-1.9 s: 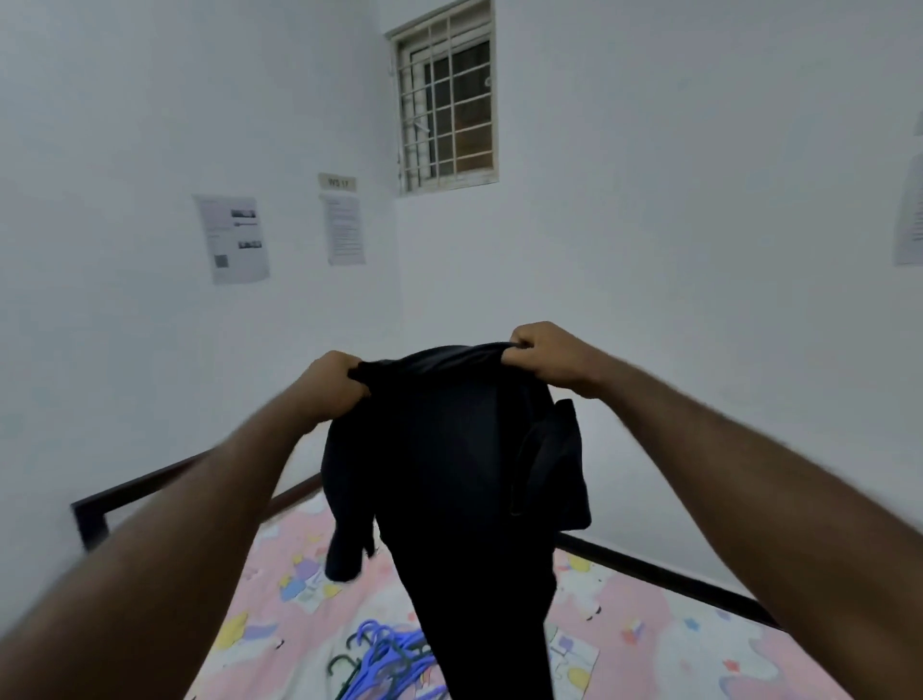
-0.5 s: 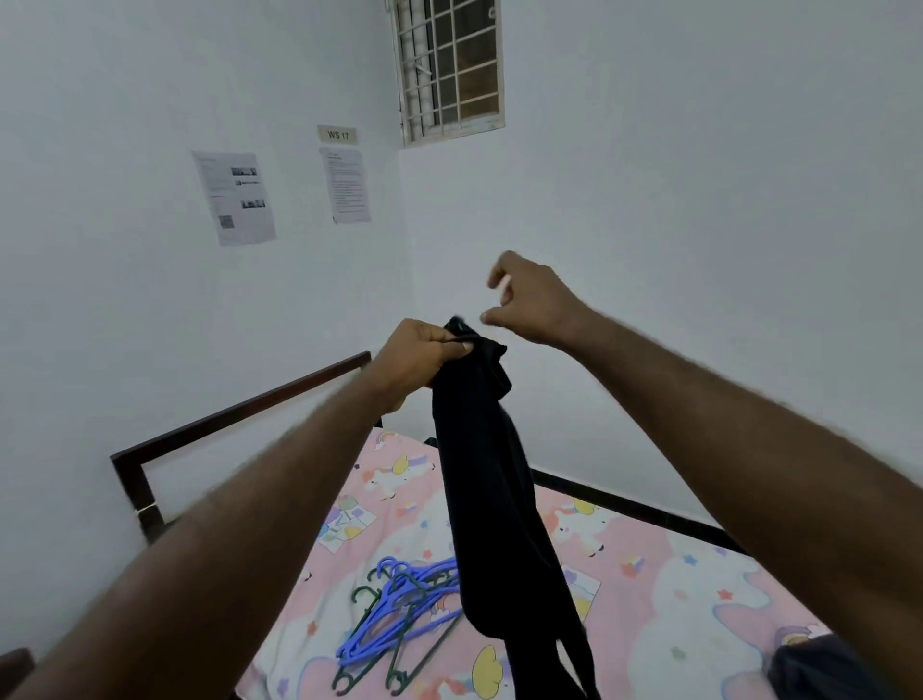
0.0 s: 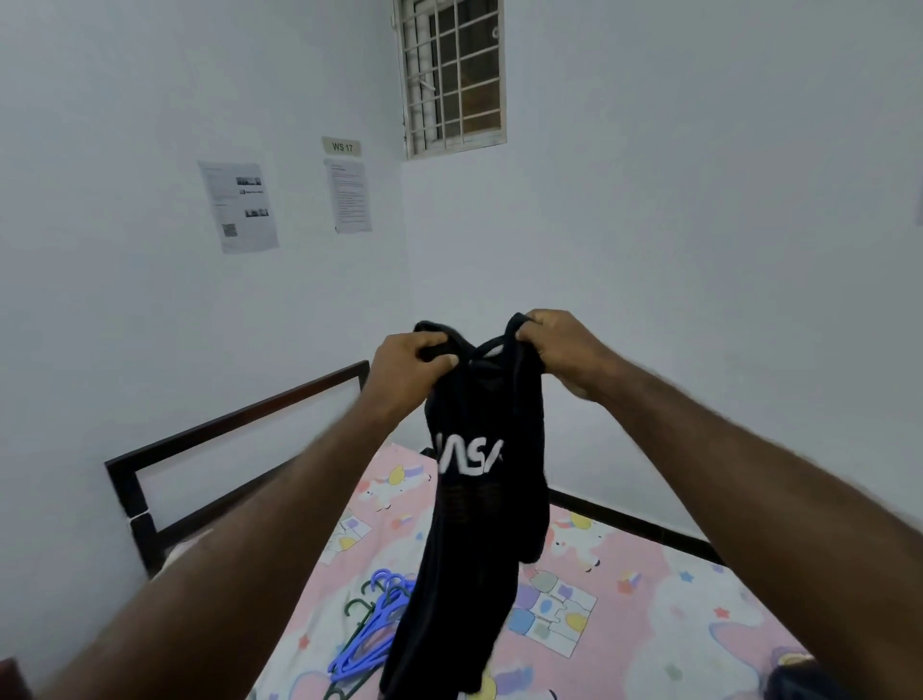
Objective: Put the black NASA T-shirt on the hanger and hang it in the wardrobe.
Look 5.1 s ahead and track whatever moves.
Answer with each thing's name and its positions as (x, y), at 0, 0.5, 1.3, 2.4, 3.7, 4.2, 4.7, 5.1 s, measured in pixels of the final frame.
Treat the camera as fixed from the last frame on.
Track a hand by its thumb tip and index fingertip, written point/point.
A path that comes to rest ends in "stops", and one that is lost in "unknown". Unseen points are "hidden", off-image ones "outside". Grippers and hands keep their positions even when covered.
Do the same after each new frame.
black NASA T-shirt: (473, 512) (512, 491) (531, 508) (501, 545) (575, 551) outside outside (525, 544)
left hand: (449, 359)/(444, 337) (444, 397)/(422, 400) (445, 379)/(438, 385) (383, 411)/(380, 419) (434, 451)/(429, 466) outside (413, 620)/(402, 615) unknown
right hand: (519, 338)/(513, 343) (563, 310)/(535, 301) (593, 284)/(564, 277) (603, 433)/(602, 425) (684, 463)/(670, 468) outside (687, 681)/(688, 691) (702, 427)/(683, 404)

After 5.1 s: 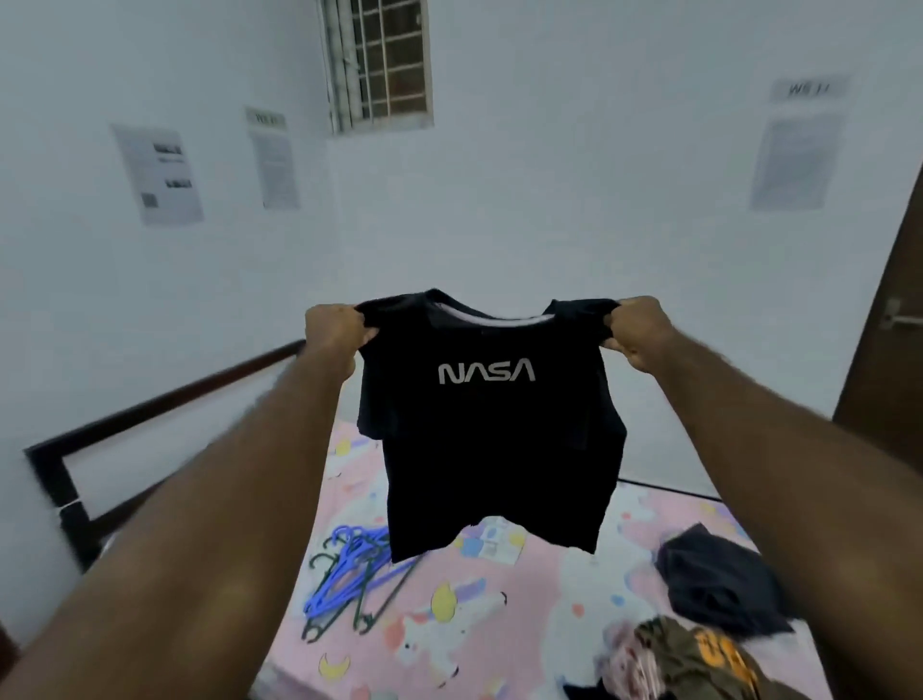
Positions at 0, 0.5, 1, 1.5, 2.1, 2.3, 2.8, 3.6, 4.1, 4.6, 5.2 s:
black NASA T-shirt: (493, 426) (472, 464) (493, 530) (514, 536) (513, 571) (509, 573) (510, 533) (507, 569) stops
crumpled black garment: (584, 691) (584, 691) (584, 691) (584, 691) (584, 691) (584, 691) (584, 691) (581, 680) outside (592, 640) (592, 640)
right hand: (608, 327)/(596, 314) (612, 311)/(595, 303) (603, 417)/(587, 410) (580, 464)/(592, 452) (574, 675)/(585, 662) (588, 679)/(585, 676) (576, 512)/(570, 513) (562, 676)/(600, 638) outside/(662, 691) (534, 699)/(531, 664) (519, 657)/(533, 653)

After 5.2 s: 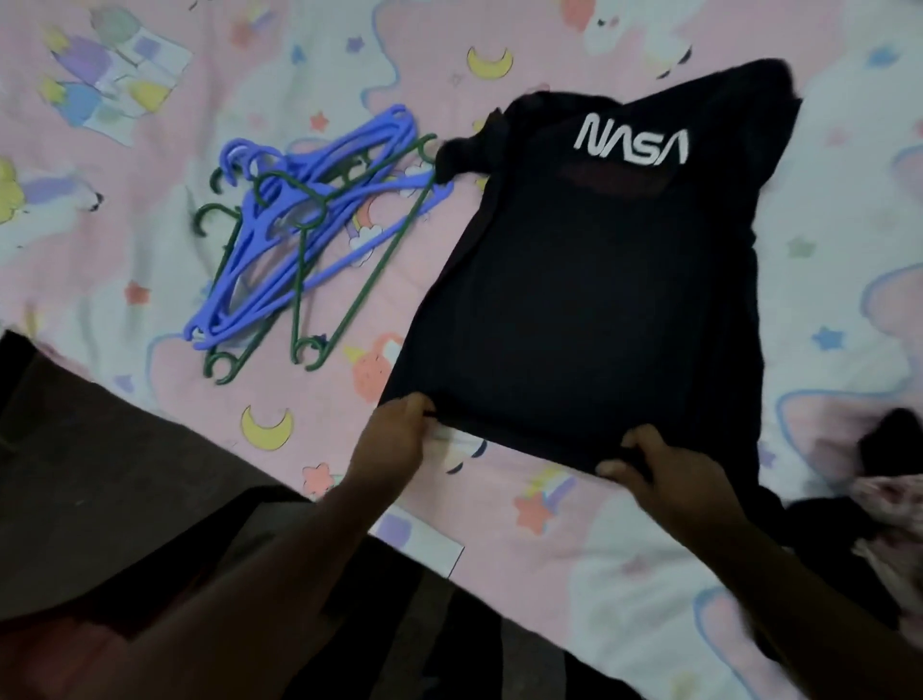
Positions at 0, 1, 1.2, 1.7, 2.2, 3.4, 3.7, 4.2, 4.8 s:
black NASA T-shirt: (606, 274) (602, 307) (601, 308) (608, 298) stops
bunch of blue plastic hangers: (296, 224) (296, 224) (296, 224) (296, 224) (296, 224) (304, 210) (311, 205) (287, 224) (276, 223)
green plastic hanger: (343, 245) (343, 245) (343, 245) (343, 245) (342, 240) (287, 223) (293, 240) stops
left hand: (418, 421)/(427, 412) (388, 503)/(424, 474) (354, 510)/(389, 481) (567, 504)/(569, 442) (329, 365)/(318, 343) (277, 291)/(275, 299) (243, 299)/(227, 290) (222, 313)/(194, 303) (240, 309)/(222, 337)
right hand: (603, 463)/(628, 444) (768, 547)/(735, 510) (791, 588)/(766, 528) (602, 508)/(615, 441) (513, 478)/(543, 384) (514, 477)/(540, 383) (512, 475)/(538, 381) stops

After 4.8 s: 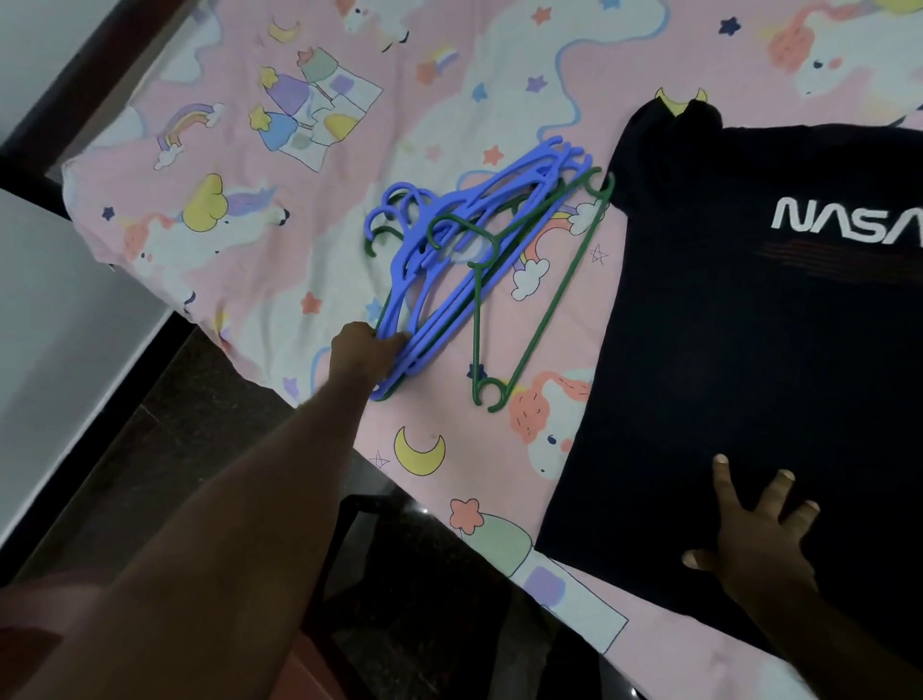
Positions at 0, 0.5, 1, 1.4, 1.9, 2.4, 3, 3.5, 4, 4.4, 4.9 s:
black NASA T-shirt: (772, 361) (772, 361) (772, 361) (772, 361) (772, 361) (772, 361) (772, 361) (772, 361) (772, 361) (741, 353) (737, 337)
blue plastic hanger: hidden hidden hidden hidden (368, 228) (263, 200) (389, 251) (601, 283) outside outside outside
bunch of blue plastic hangers: (454, 253) (444, 250) (458, 242) (410, 230) (396, 230) (295, 207) (438, 243) (430, 290) stops
left hand: (405, 331)/(385, 357) (395, 340)/(382, 355) (438, 333)/(421, 351) (343, 307)/(330, 321) (342, 329)/(336, 332) (281, 320)/(263, 313) (376, 343)/(371, 352) (559, 409)/(561, 429) (792, 637)/(747, 626) (739, 617)/(733, 620) (725, 589)/(723, 583)
right hand: (673, 551)/(717, 450) (672, 551)/(719, 449) (672, 550)/(717, 448) (673, 551)/(718, 448) (672, 552)/(717, 450) (672, 553)/(717, 451) (674, 547)/(722, 450) (708, 506)/(728, 472) outside outside outside

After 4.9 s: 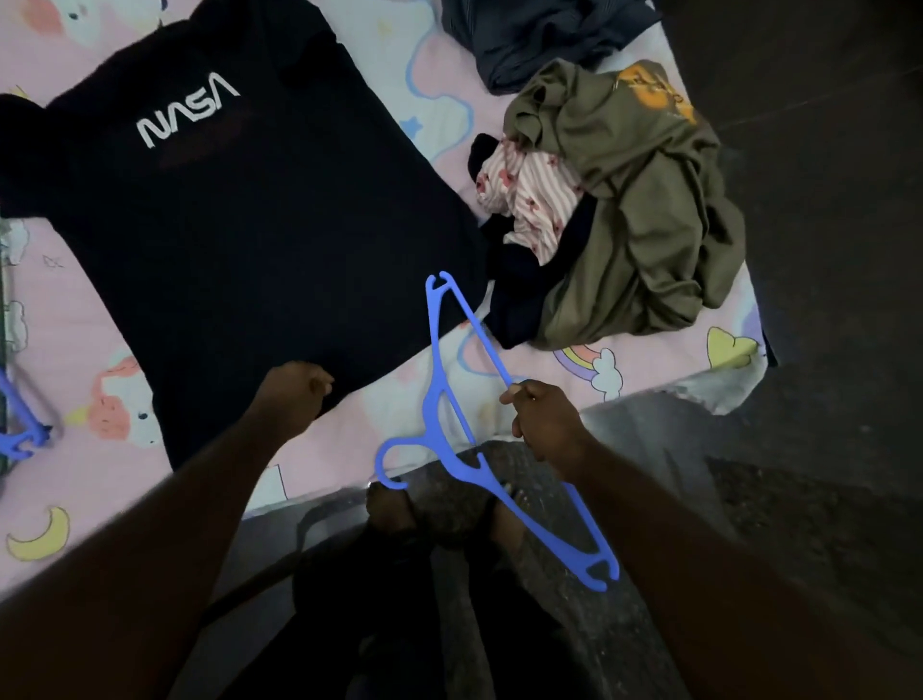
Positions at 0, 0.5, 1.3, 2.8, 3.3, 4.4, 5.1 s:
black NASA T-shirt: (252, 231) (252, 224) (271, 229) (297, 247) (298, 239) (273, 214) (250, 213)
blue plastic hanger: (483, 433) (441, 504) (366, 374) hidden (294, 354) (279, 362) hidden
left hand: (316, 383)/(325, 381) (278, 323)/(277, 325) (238, 355)/(238, 345) (190, 438)/(184, 431) (252, 416)/(210, 422) (153, 452)/(163, 435) (25, 455)/(44, 448)
right hand: (523, 392)/(505, 398) (471, 443)/(458, 464) (402, 363)/(394, 366) (480, 217)/(467, 199) (460, 263)/(468, 264) (464, 235)/(441, 240) (459, 136)/(449, 127)

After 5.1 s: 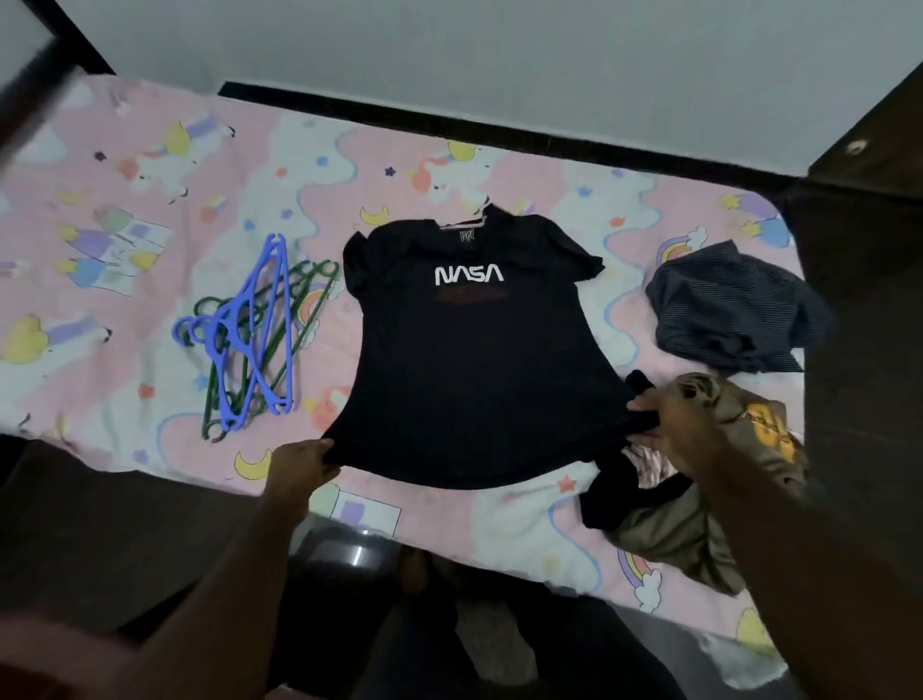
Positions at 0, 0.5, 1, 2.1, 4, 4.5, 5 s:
black NASA T-shirt: (473, 346) (477, 333) (476, 352) (469, 70) (490, 423) (461, 344) (467, 442)
blue plastic hanger: hidden hidden hidden hidden (470, 293) (458, 305) (447, 315)
left hand: (329, 442)/(329, 438) (303, 456)/(301, 435) (323, 448)/(327, 430) outside (386, 506)/(358, 490) (223, 446)/(239, 438) (309, 523)/(324, 510)
right hand: (632, 409)/(629, 403) (635, 428)/(648, 423) (645, 383)/(639, 382) outside (651, 448)/(634, 441) (703, 389)/(701, 377) (638, 440)/(638, 425)

